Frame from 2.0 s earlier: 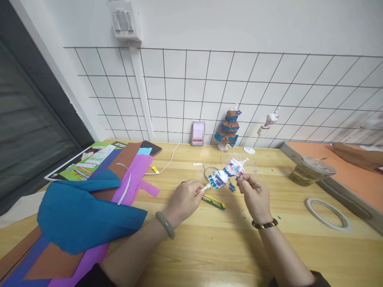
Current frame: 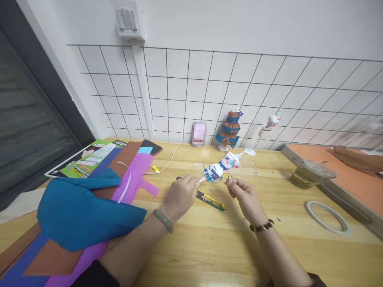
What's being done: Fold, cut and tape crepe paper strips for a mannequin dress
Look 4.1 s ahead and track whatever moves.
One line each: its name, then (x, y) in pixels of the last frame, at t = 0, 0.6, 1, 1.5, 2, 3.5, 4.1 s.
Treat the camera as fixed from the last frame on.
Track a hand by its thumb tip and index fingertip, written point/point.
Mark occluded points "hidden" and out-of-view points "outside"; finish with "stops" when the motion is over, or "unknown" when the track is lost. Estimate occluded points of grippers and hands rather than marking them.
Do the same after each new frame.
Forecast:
small white mannequin with blue and white paper dress: (220, 167) (211, 159) (210, 160) (197, 148) (183, 148) (191, 146) (191, 148)
left hand: (197, 184)/(197, 186) (191, 178)/(193, 178) (191, 178)/(194, 180) (190, 171)/(193, 171) (183, 167)/(185, 166) (189, 168)/(192, 163) (173, 175)/(175, 168)
right hand: (229, 181)/(231, 190) (236, 191)/(231, 195) (242, 200)/(234, 199) (229, 194)/(230, 192) (212, 208)/(210, 201) (209, 208)/(203, 206) (209, 212)/(206, 210)

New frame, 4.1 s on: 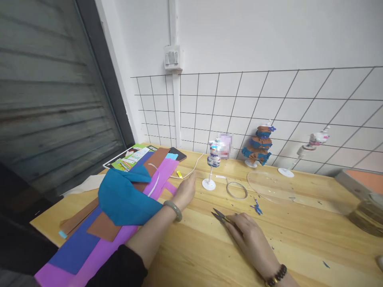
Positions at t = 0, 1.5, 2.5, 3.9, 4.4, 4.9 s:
left hand: (194, 181)/(197, 175) (240, 250)/(240, 215) (213, 204)/(210, 184) (250, 209)/(234, 188) unknown

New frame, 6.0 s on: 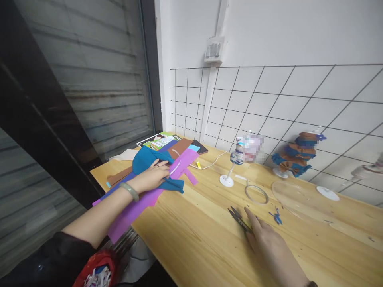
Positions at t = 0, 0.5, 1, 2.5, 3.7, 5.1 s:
teal crepe paper sheet: (151, 166) (182, 192) (214, 209) (224, 211) (221, 219) hidden
left hand: (165, 177)/(168, 181) (208, 209)/(215, 203) (187, 210)/(193, 196) (174, 203)/(195, 201) (197, 214)/(201, 193) unknown
right hand: (253, 232)/(246, 211) (239, 234)/(244, 206) (261, 223)/(256, 218) (295, 225)/(292, 226) (296, 233)/(292, 229) (259, 228)/(254, 218)

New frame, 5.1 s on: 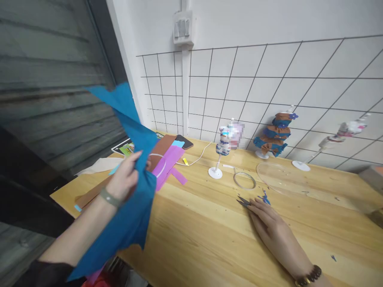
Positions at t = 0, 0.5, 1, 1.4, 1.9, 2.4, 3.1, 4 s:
small white mannequin with blue and white paper dress: (223, 146) (226, 146) (224, 135) (224, 132) (219, 131) stops
teal crepe paper sheet: hidden (178, 182) (175, 176) (176, 179) (175, 188) (185, 195) (184, 190) (182, 174)
right hand: (252, 216)/(246, 207) (217, 171)/(219, 167) (212, 152)/(214, 151) (212, 152)/(214, 151) (215, 180)/(216, 178) (212, 198)/(203, 196) (220, 203)/(220, 201) (215, 211)/(212, 208)

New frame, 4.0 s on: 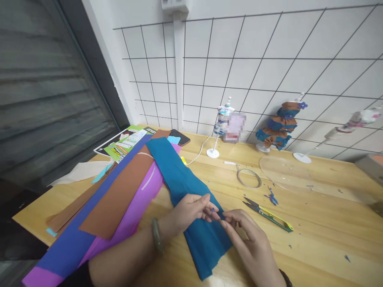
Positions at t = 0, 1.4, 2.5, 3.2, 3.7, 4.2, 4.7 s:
teal crepe paper sheet: (186, 193) (186, 193) (194, 207) (183, 217) (186, 211) (188, 201) (192, 191)
left hand: (211, 194)/(218, 212) (203, 186)/(211, 196) (194, 180)/(195, 192) (198, 206)/(214, 206) (182, 190)/(189, 187) (186, 187)/(188, 181) (185, 189)/(188, 193)
right hand: (225, 224)/(222, 221) (276, 197)/(278, 196) (226, 214)/(224, 199) (218, 247)/(206, 226) (214, 239)/(216, 204) (236, 214)/(230, 204) (261, 214)/(257, 193)

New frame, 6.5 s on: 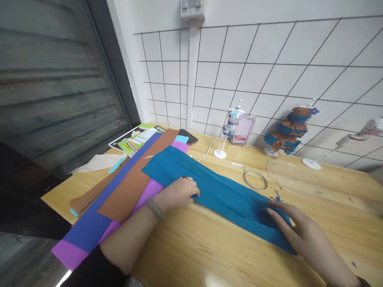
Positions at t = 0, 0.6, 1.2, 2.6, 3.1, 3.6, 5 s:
teal crepe paper sheet: (215, 191) (214, 199) (208, 193) (102, 144) (88, 145) (121, 160) (134, 148)
stack of brown, blue and purple crepe paper: (126, 190) (126, 190) (126, 190) (126, 190) (126, 190) (126, 190) (133, 178)
left hand: (191, 196)/(197, 200) (195, 197)/(213, 180) (198, 187)/(198, 189) (116, 139)/(114, 138) (110, 128)/(103, 138) (130, 156)/(122, 151) (149, 159)/(145, 164)
right hand: (270, 215)/(266, 206) (239, 217)/(229, 207) (245, 224)/(240, 215) (242, 225)/(235, 222) stops

